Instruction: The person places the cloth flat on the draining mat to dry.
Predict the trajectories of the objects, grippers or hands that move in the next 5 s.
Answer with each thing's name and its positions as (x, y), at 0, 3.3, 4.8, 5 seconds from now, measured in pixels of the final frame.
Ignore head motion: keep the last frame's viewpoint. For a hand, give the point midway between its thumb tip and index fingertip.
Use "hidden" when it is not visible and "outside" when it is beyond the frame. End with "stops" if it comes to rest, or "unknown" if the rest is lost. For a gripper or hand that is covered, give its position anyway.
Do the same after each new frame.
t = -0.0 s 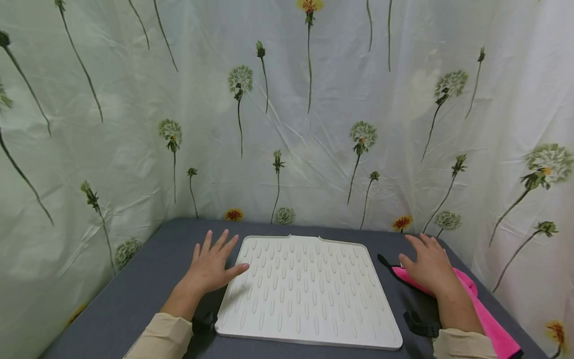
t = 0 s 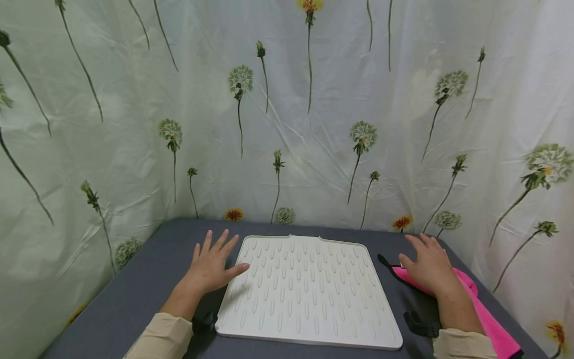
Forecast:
pink cloth with black trim: (466, 293) hidden (369, 254) (353, 258)

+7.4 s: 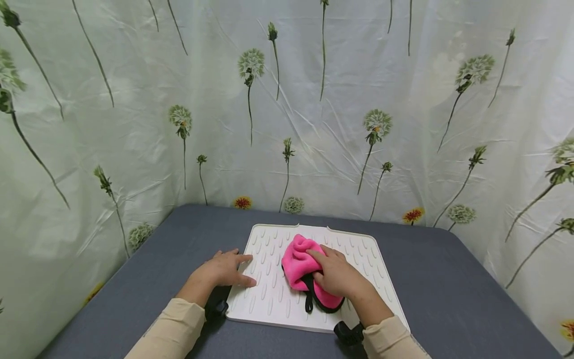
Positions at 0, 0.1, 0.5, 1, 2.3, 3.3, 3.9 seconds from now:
right hand: (309, 264) (309, 264) (308, 259) (323, 251) (338, 270) stops

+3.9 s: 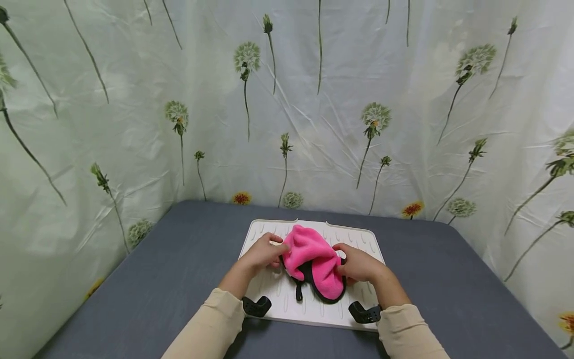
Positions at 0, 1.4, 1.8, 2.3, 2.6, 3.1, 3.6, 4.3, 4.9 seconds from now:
pink cloth with black trim: (313, 259) (308, 258) (306, 258) (306, 257) (305, 259) (308, 265) (309, 275) stops
left hand: (284, 248) (278, 252) (270, 252) (262, 248) (260, 247) (259, 252) (256, 262) (257, 270) (264, 248)
right hand: (332, 263) (331, 266) (341, 259) (354, 252) (358, 250) (362, 255) (364, 270) (357, 272) (351, 259)

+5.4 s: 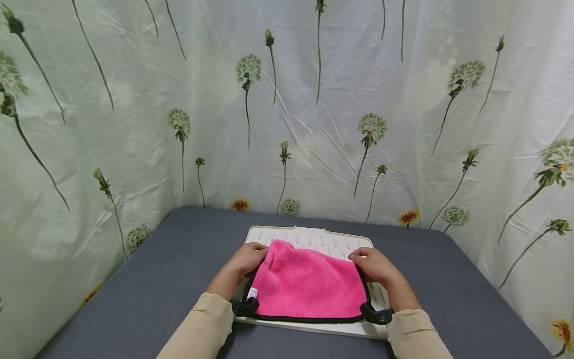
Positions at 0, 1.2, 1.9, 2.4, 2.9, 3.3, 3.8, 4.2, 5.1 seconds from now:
pink cloth with black trim: (309, 283) (308, 280) (309, 271) (309, 274) (309, 274) (309, 275) (309, 274) (308, 271) (308, 268)
left hand: (266, 254) (262, 245) (253, 241) (255, 246) (261, 242) (264, 242) (269, 240) (266, 230) (255, 230)
right hand: (349, 262) (348, 257) (357, 246) (356, 251) (353, 251) (351, 249) (345, 251) (348, 244) (355, 238)

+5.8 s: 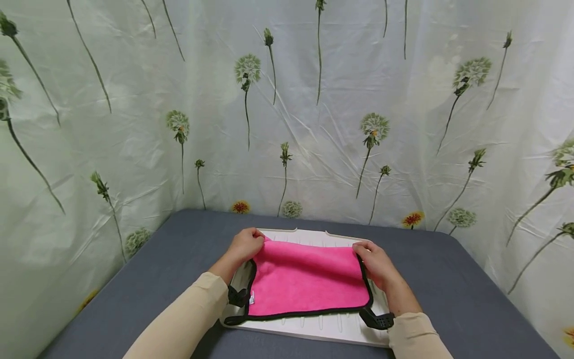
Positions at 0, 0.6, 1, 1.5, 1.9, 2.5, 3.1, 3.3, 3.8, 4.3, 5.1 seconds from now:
left hand: (259, 240) (255, 235) (255, 241) (256, 248) (257, 244) (254, 230) (255, 227) (257, 225) (262, 229) (262, 245) (259, 277)
right hand: (351, 248) (347, 255) (350, 255) (346, 259) (346, 257) (348, 243) (348, 248) (351, 247) (356, 246) (355, 251) (355, 260)

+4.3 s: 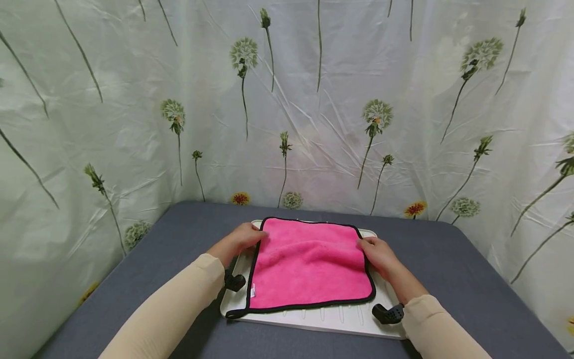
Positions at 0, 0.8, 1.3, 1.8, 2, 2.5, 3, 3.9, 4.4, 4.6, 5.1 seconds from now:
left hand: (262, 238) (259, 270) (257, 295) (250, 304) (248, 304) (241, 307) (237, 314) (247, 285) (258, 262) (258, 253) (262, 238)
right hand: (356, 243) (356, 253) (367, 272) (367, 280) (368, 283) (370, 294) (372, 299) (367, 294) (363, 272) (360, 263) (355, 240)

